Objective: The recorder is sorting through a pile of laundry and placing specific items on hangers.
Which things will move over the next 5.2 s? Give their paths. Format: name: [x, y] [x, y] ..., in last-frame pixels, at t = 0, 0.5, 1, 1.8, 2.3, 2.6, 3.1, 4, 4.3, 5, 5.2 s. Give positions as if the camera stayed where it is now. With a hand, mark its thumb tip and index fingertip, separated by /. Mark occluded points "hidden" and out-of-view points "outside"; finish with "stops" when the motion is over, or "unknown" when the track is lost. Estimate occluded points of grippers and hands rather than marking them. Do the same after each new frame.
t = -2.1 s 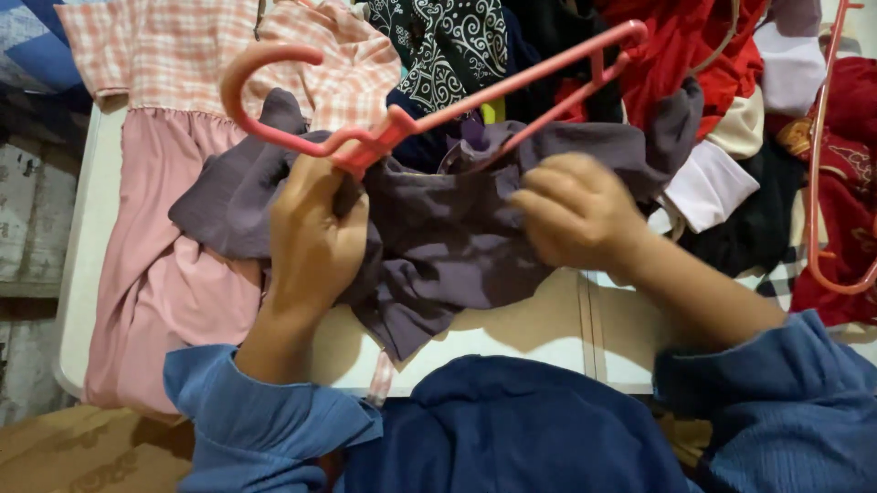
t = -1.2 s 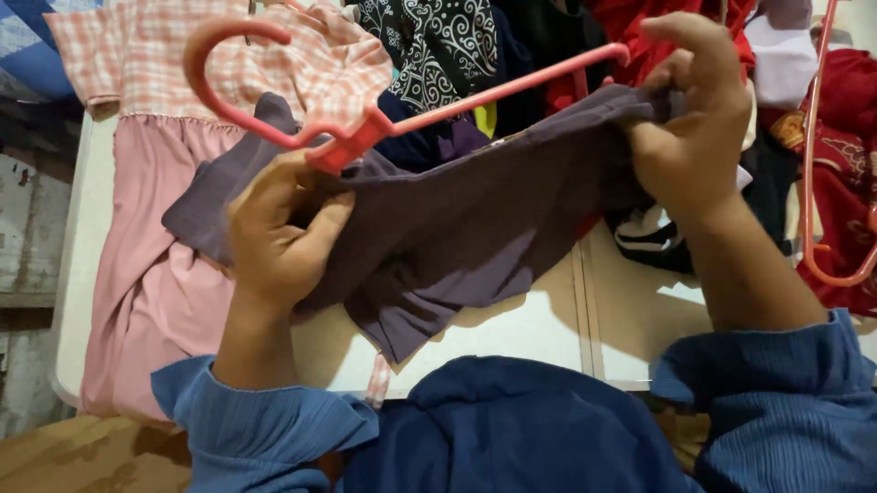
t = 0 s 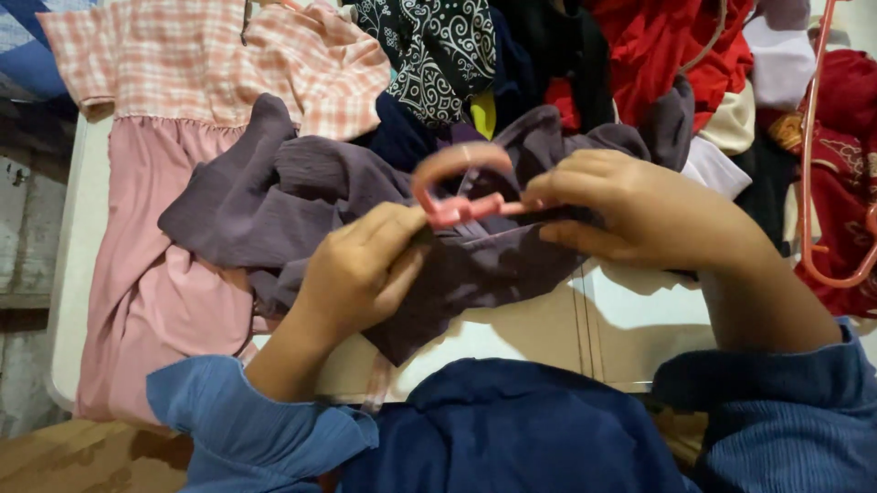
pink plastic hanger: [473, 208] [500, 333] [486, 332] stops
dusty purple dress: [438, 260] [425, 274] [367, 209] [386, 216] [368, 211] stops
left hand: [425, 249]/[428, 222] [432, 238]/[430, 221] [458, 258]/[453, 240] [462, 312]/[469, 287] [455, 251]/[466, 234] [464, 258]/[469, 239] [455, 242]/[452, 232] [450, 235]/[450, 224] [451, 240]/[452, 230] stops
right hand: [551, 235]/[534, 208] [550, 296]/[544, 288] [483, 245]/[457, 222] [484, 272]/[477, 246] [480, 261]/[471, 248] [479, 255]/[473, 244] [485, 246]/[468, 231] [471, 246]/[464, 226] [470, 253]/[467, 237] [469, 254]/[466, 242] [470, 258]/[474, 244]

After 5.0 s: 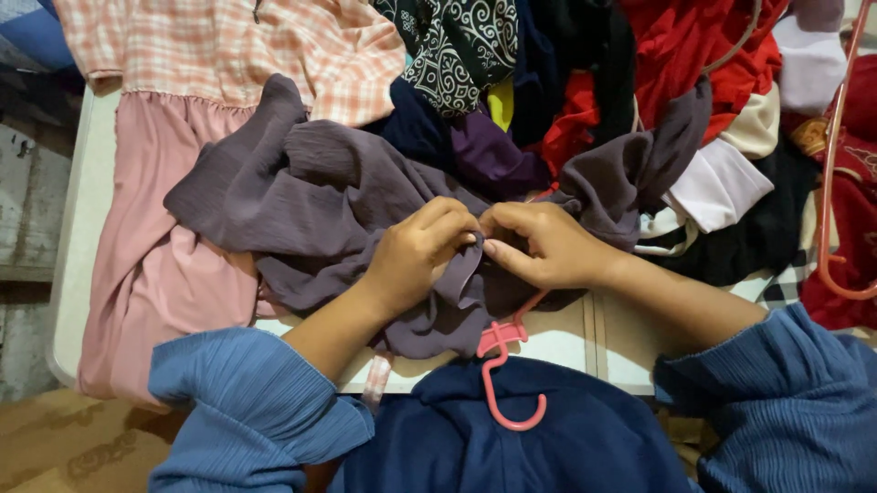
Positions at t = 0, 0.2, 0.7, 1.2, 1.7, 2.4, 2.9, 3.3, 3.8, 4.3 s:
right hand: [487, 248]/[484, 236] [487, 252]/[492, 238] [485, 245]/[491, 233] [490, 241]/[483, 221] [491, 247]/[486, 231] [491, 241]/[486, 224] [494, 240]/[497, 230] [492, 243]/[483, 221] [487, 240]/[484, 218] [489, 242]/[494, 221]

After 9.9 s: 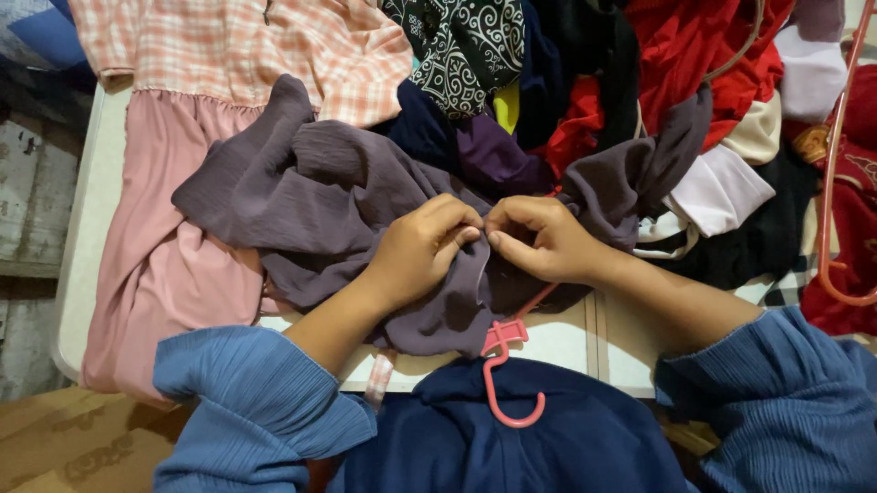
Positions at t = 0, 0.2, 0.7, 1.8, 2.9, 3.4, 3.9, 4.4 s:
dusty purple dress: [386, 203] [386, 202] [386, 203] [382, 201] [452, 239] [459, 252] stops
left hand: [475, 232]/[473, 223] [475, 235]/[483, 218] [469, 237]/[479, 225] [471, 255]/[491, 227] [441, 213]/[449, 204] [458, 228]/[462, 216] [458, 226]/[464, 216] [453, 213]/[453, 207]
right hand: [494, 238]/[493, 235] [498, 230]/[498, 226] [495, 246]/[496, 242] [494, 259]/[498, 250] [504, 278]/[489, 260] [488, 281]/[486, 268] [489, 282]/[484, 269] [523, 324]/[500, 278]

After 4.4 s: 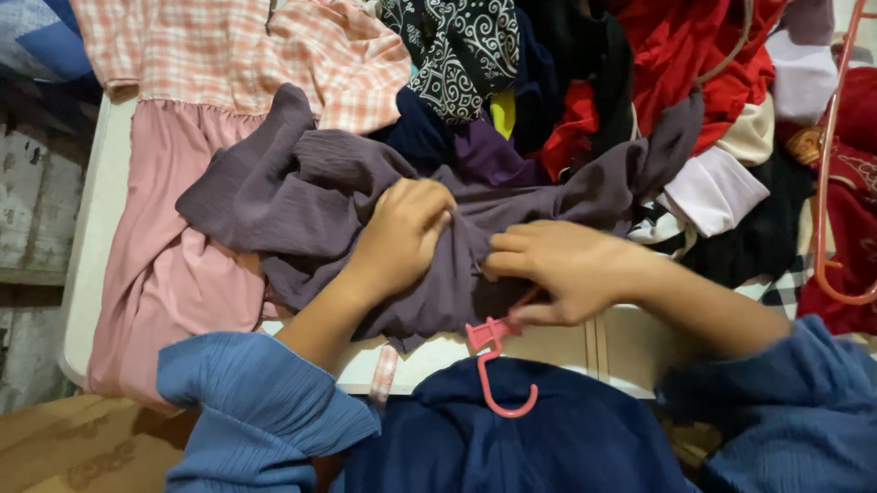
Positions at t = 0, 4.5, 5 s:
dusty purple dress: [455, 253] [243, 112] [243, 112]
left hand: [448, 216]/[448, 210] [260, 272]/[234, 219] [453, 185]/[459, 124]
right hand: [519, 325]/[496, 280] [514, 39]/[571, 26] [479, 267]/[440, 227]

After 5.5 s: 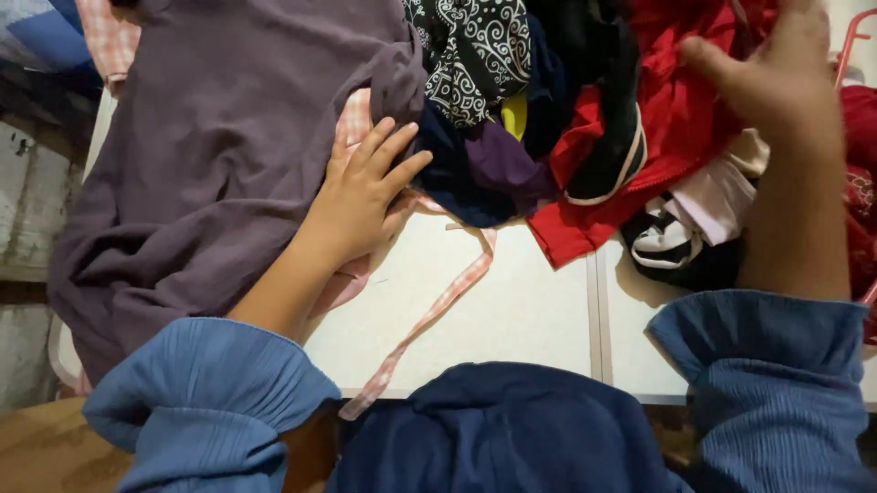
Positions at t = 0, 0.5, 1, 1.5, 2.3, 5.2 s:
bright red garment: [671, 110] [695, 106] [560, 122] [544, 145] [530, 147] [549, 209]
pale lilac garment: [713, 194] [713, 194] [713, 194] [713, 194] [713, 194] [630, 59]
left hand: [414, 206]/[427, 156] [417, 208]/[428, 158] [408, 197]/[407, 132] [457, 251]/[479, 213] [419, 218]/[442, 188] [659, 155]/[676, 76]
right hand: [691, 52]/outside [763, 32]/[774, 29] [485, 271]/[474, 258] [477, 320]/[458, 294] unknown

